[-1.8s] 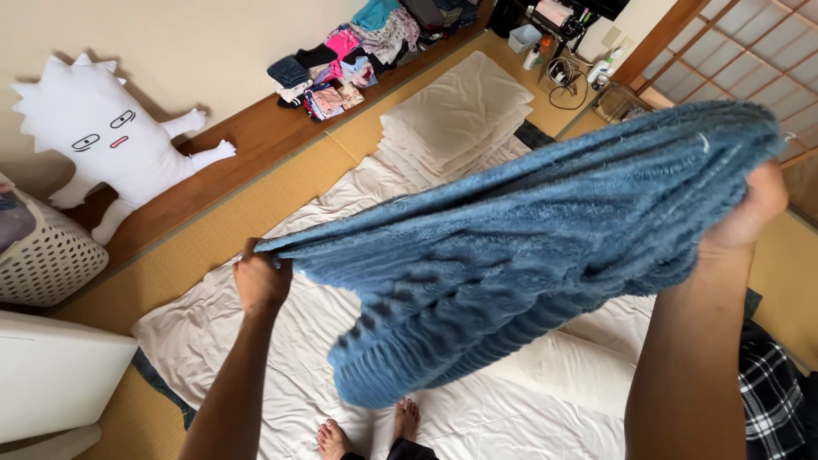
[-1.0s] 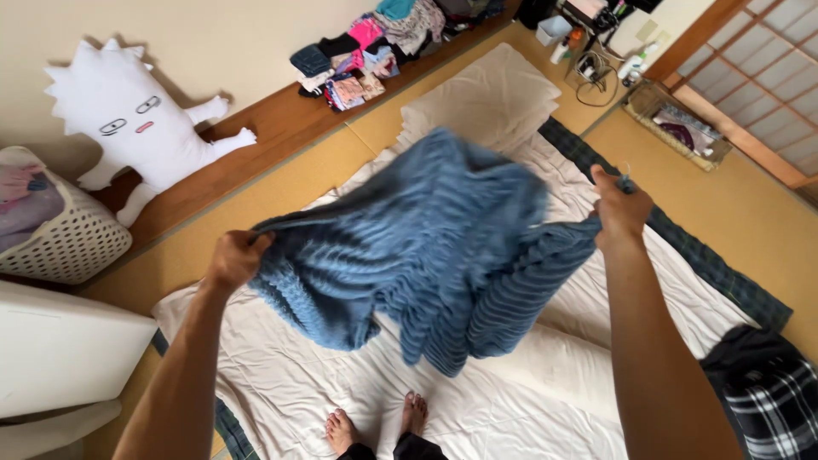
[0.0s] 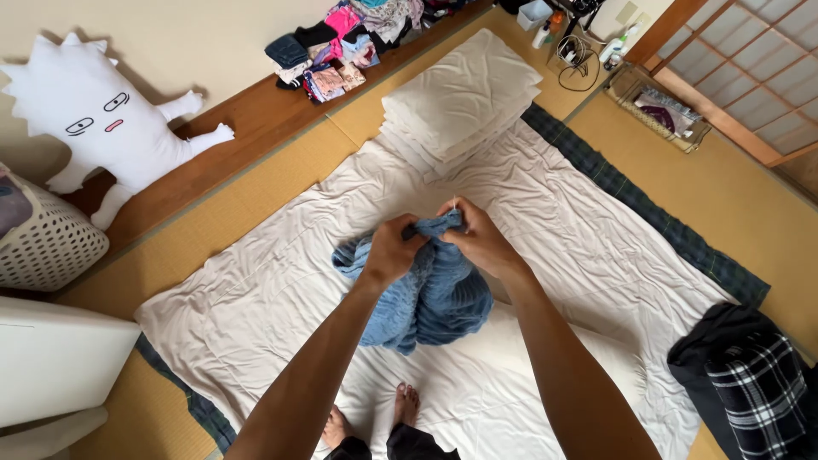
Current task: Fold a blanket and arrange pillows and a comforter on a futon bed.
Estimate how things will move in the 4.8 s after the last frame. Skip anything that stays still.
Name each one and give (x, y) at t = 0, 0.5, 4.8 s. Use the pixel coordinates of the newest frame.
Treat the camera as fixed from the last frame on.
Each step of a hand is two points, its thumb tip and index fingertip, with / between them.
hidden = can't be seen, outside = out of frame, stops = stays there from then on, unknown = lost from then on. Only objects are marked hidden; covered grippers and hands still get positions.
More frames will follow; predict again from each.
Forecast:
blue ribbed fleece blanket: (419, 287) (422, 290) (328, 210)
right hand: (440, 237)/(443, 220) (438, 232)/(444, 221) (704, 191)/(708, 179)

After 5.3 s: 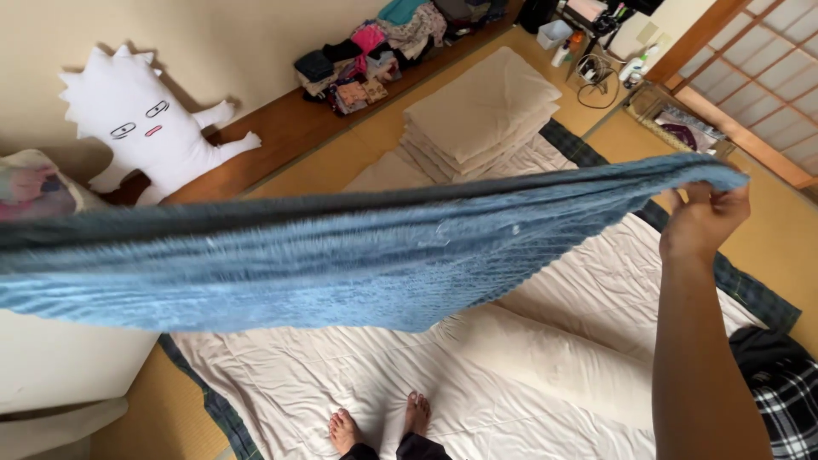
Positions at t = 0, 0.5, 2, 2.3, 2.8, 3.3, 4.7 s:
blue ribbed fleece blanket: (345, 256) (377, 260) (280, 230) (266, 218) (265, 213) (245, 204) (358, 284)
right hand: (691, 175)/(711, 160) (495, 130)/(498, 96) (394, 302)/(386, 285) (398, 323)/(392, 294) (443, 297)/(462, 296) (398, 326)/(398, 315) (407, 226)/(412, 232)

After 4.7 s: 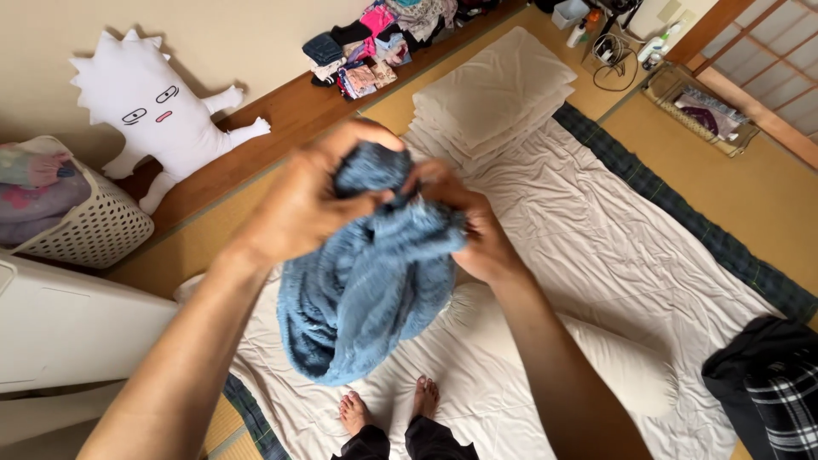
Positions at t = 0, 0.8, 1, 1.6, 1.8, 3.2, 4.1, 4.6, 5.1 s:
blue ribbed fleece blanket: (364, 281) (391, 285) (386, 298) (386, 249) (365, 240) (293, 336) (351, 179) (371, 281) (371, 312)
left hand: (381, 203)/(399, 147) (426, 202)/(431, 166) (406, 178)/(406, 146) (368, 136)/(355, 117) (283, 121)/(265, 113) (176, 229)/(143, 229) (187, 135)/(161, 136) (265, 317)/(247, 318) (264, 383)/(259, 393)
right hand: (416, 219)/(421, 225) (432, 195)/(445, 170) (414, 229)/(428, 229) (395, 289)/(392, 272) (423, 293)/(428, 281) (411, 415)/(429, 410) (525, 193)/(520, 179) (462, 359)/(459, 354) (441, 410)/(436, 393)

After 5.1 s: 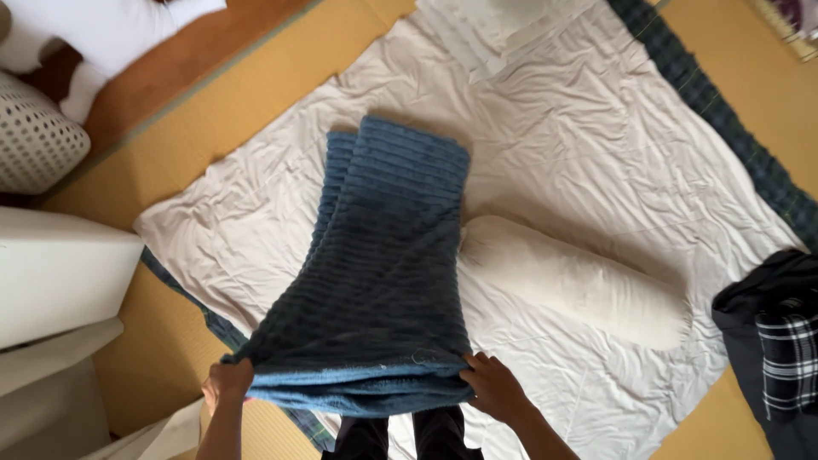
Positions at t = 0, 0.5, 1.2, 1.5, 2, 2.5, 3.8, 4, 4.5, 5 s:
blue ribbed fleece blanket: (377, 275) (389, 224) (393, 229) (386, 258) (382, 273) (389, 224) (400, 242) (430, 184) outside outside
left hand: (244, 366)/(238, 374) (293, 259)/(276, 266) (335, 285)/(328, 290) (313, 324)/(308, 327) (287, 265)/(292, 269) (335, 231)/(310, 229) (320, 256)/(322, 262) (349, 191)/(350, 200) outside/(496, 3) (504, 57)/(488, 52)
right hand: (471, 401)/(464, 381) (463, 294)/(469, 272) (446, 310)/(458, 303) (458, 335)/(458, 338) (484, 282)/(477, 286) (442, 249)/(453, 247) (487, 227)/(483, 240) (524, 153)/(528, 167) outside (542, 3)/outside

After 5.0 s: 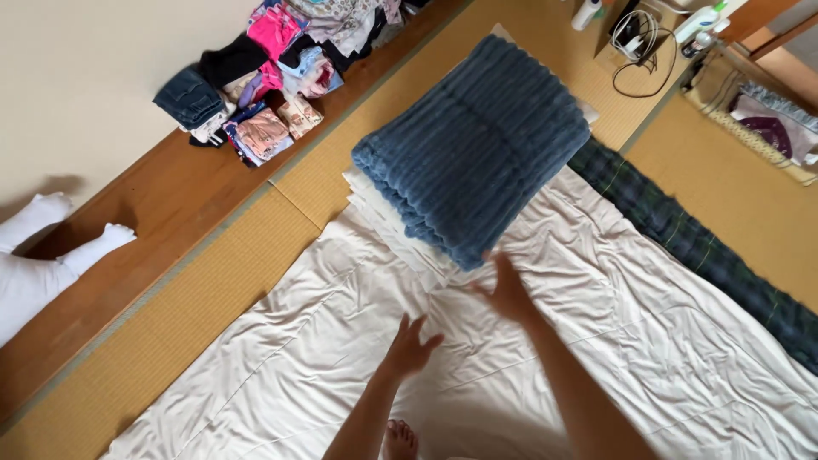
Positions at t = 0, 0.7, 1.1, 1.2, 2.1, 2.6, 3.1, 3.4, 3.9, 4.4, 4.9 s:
cream bolster pillow: outside outside outside outside outside outside (464, 412) (449, 398) (428, 338) stops
left hand: (442, 335)/(423, 313) (395, 389)/(382, 354) outside outside outside outside (389, 387)/(379, 362) (352, 341)/(339, 313) (371, 448)/(365, 416) outside outside
right hand: (478, 269)/(499, 241) (409, 438)/(425, 392) outside outside outside outside outside outside outside outside outside

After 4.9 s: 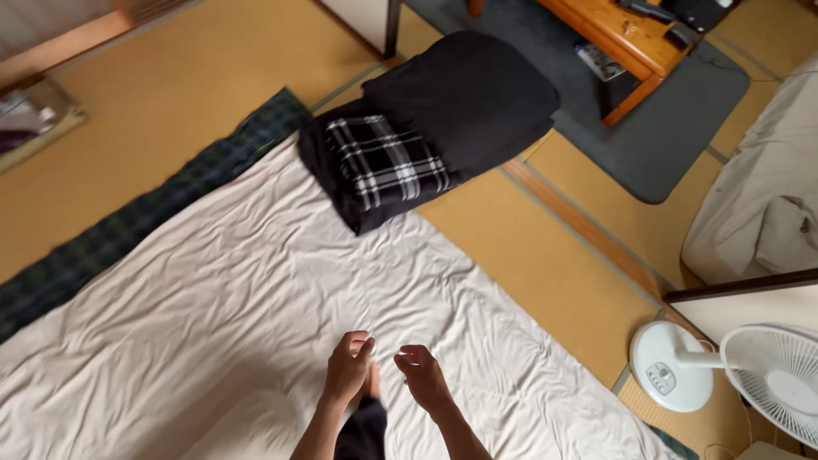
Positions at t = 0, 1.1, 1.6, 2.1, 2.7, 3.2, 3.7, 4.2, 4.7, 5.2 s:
dark grey folded comforter: (467, 102) (467, 102) (464, 78) (470, 77) (469, 102) (467, 121) (466, 91) (420, 100) (385, 209) (469, 398)
left hand: (370, 340)/(365, 335) (400, 146)/(384, 158) (393, 126)/(375, 141) (389, 130)/(384, 146) (410, 126)/(395, 140) (415, 135)/(402, 160) (411, 118)/(409, 131) (359, 145)/(366, 159) (345, 320)/(361, 316) outside
right hand: (396, 355)/(401, 349) (471, 161)/(479, 165) (523, 70)/(542, 71) (538, 81)/(544, 99) (546, 117)/(550, 125) (552, 145)/(551, 153) (539, 100)/(536, 121) (499, 87)/(498, 106) (434, 132)/(436, 155) (416, 262)/(426, 263)

